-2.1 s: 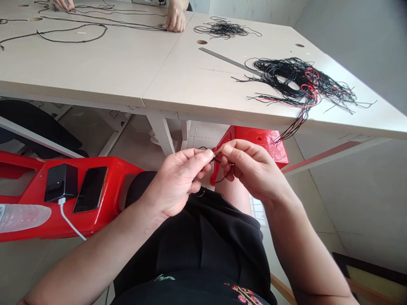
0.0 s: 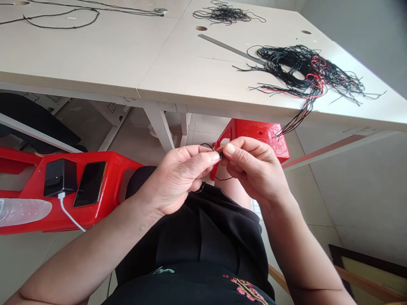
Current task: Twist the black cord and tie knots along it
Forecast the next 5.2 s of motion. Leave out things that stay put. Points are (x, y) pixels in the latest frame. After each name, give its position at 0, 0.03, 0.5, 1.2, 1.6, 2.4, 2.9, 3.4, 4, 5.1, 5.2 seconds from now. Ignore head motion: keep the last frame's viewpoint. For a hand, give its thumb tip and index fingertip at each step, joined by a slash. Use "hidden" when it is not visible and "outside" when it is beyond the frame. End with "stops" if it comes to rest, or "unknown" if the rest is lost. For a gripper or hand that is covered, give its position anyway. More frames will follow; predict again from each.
left hand: (222, 155)/(212, 168) (222, 156)/(211, 168) (218, 158)/(207, 167) (213, 149)/(203, 160) (218, 148)/(209, 160) (227, 146)/(220, 156) (229, 149)/(227, 159) (226, 147)/(224, 157) (224, 144)/(218, 161) (221, 153)/(216, 169) (221, 155)/(217, 170)
right hand: (225, 144)/(228, 158) (226, 144)/(229, 158) (224, 143)/(230, 158) (230, 145)/(227, 154) (232, 149)/(229, 158) (227, 156)/(225, 155) (230, 155)/(228, 165) (225, 153)/(225, 162) (234, 151)/(229, 155) (227, 156)/(225, 166) (228, 157)/(225, 169)

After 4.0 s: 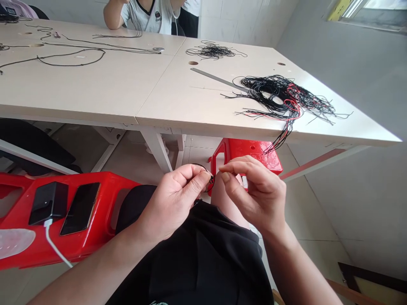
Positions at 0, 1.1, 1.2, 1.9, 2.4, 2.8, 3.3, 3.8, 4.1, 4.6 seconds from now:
thin black cord: (212, 178) (213, 184) (213, 187) (214, 187) (210, 187) (208, 184) (210, 185) (210, 181) stops
left hand: (215, 169)/(211, 184) (213, 177)/(209, 192) (213, 180)/(211, 193) (214, 182)/(209, 199) (213, 181)/(212, 193) (210, 180)/(209, 190) (209, 178)/(209, 190) (209, 178)/(210, 187) (209, 177)/(211, 185) (210, 176)/(211, 182)
right hand: (225, 175)/(220, 180) (219, 180)/(217, 191) (220, 181)/(218, 193) (216, 181)/(210, 182) (222, 178)/(221, 183) (213, 187)/(212, 190) (218, 183)/(214, 189) (209, 191)/(213, 194) (215, 184)/(219, 193) (217, 182)/(219, 189)

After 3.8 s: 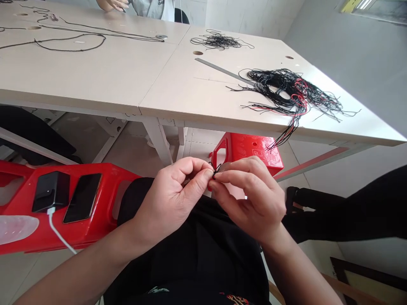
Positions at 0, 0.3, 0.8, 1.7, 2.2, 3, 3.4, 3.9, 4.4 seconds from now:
right hand: (214, 183)/(218, 185) (219, 176)/(223, 185) (222, 174)/(223, 180) (221, 177)/(223, 182) (220, 170)/(225, 180) (223, 175)/(226, 170) (225, 178)/(223, 177) (220, 178)/(223, 186) (222, 174)/(224, 169)

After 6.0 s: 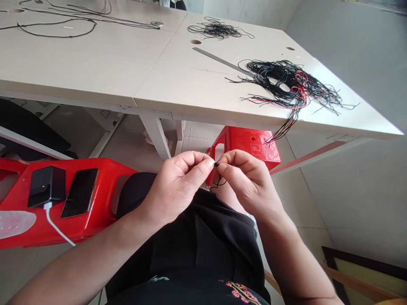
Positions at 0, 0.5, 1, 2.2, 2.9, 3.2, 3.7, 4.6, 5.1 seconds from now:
thin black cord: (216, 165) (215, 163) (213, 162) (219, 165) (218, 164) (215, 165) (215, 160) (213, 157) (213, 150)
left hand: (215, 159)/(214, 170) (213, 157)/(212, 167) (212, 156)/(213, 165) (217, 161)/(217, 169) (214, 160)/(215, 170) (211, 164)/(213, 170) (213, 157)/(212, 167) (214, 155)/(214, 161) (217, 148)/(211, 162)
right hand: (219, 166)/(220, 174) (224, 165)/(219, 162) (216, 167)/(219, 174) (222, 167)/(220, 174) (226, 162)/(222, 168) (224, 162)/(219, 171) (220, 166)/(220, 156) (217, 162)/(214, 161) (215, 168)/(209, 157)

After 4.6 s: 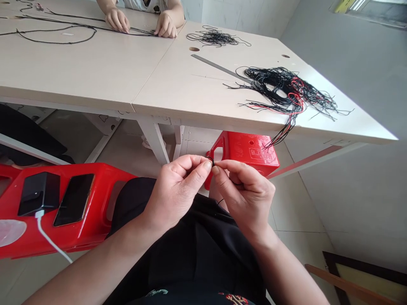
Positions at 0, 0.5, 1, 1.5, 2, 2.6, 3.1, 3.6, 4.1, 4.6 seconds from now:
thin black cord: (212, 164) (212, 158) (209, 167) (215, 168) (208, 159) (204, 161) (208, 161) (216, 172) (223, 171) (210, 163)
left hand: (213, 163)/(214, 169) (216, 156)/(210, 170) (209, 157)/(205, 170) (222, 176)/(219, 179) (211, 155)/(207, 161) (204, 150)/(199, 160) (208, 151)/(204, 158) (220, 161)/(219, 169) (230, 174)/(229, 180) (224, 174)/(224, 185)

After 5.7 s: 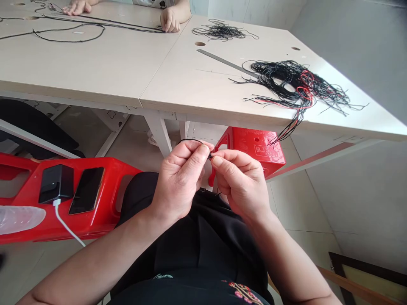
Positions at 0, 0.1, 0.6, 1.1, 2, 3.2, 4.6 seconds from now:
thin black cord: (211, 156) (211, 156) (216, 156) (209, 158) (212, 168) (215, 166) (222, 166)
left hand: (213, 144)/(213, 151) (214, 144)/(214, 151) (217, 158)/(220, 157) (207, 159)/(208, 166) (209, 171)/(211, 178) (208, 166)/(214, 172) (217, 169)/(227, 174)
right hand: (214, 158)/(207, 159) (213, 159)/(207, 159) (218, 157)/(210, 161) (214, 158)/(214, 172) (216, 168)/(210, 172) (216, 165)/(219, 173) (225, 164)/(232, 175)

